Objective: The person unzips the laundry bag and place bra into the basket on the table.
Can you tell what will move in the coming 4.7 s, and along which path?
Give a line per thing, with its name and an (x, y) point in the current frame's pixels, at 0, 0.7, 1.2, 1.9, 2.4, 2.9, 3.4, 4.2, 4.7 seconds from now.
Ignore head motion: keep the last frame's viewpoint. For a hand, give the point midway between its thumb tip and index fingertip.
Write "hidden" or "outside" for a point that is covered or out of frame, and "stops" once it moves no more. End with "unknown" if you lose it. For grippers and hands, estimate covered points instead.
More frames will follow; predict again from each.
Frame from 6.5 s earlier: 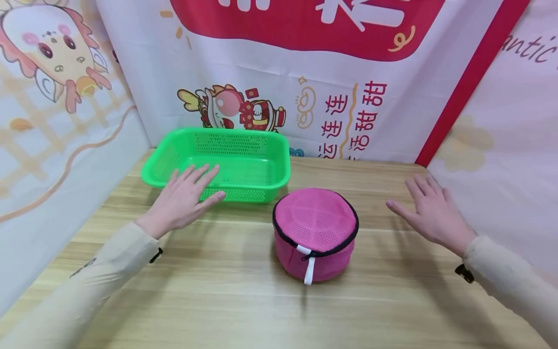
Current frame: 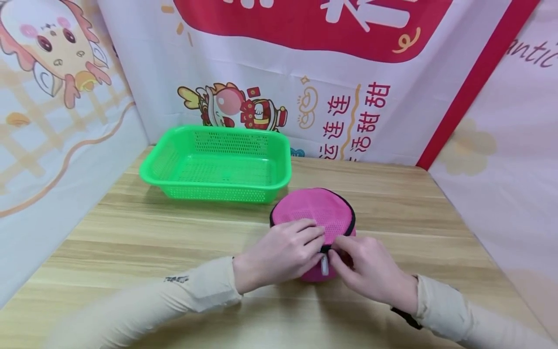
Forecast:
left hand: (320, 244) (315, 241) (313, 240) (303, 232) (303, 230) (303, 229) (303, 230) (307, 233) (308, 238)
right hand: (328, 256) (326, 258) (325, 255) (321, 252) (319, 248) (321, 248) (322, 249) (319, 248) (322, 253)

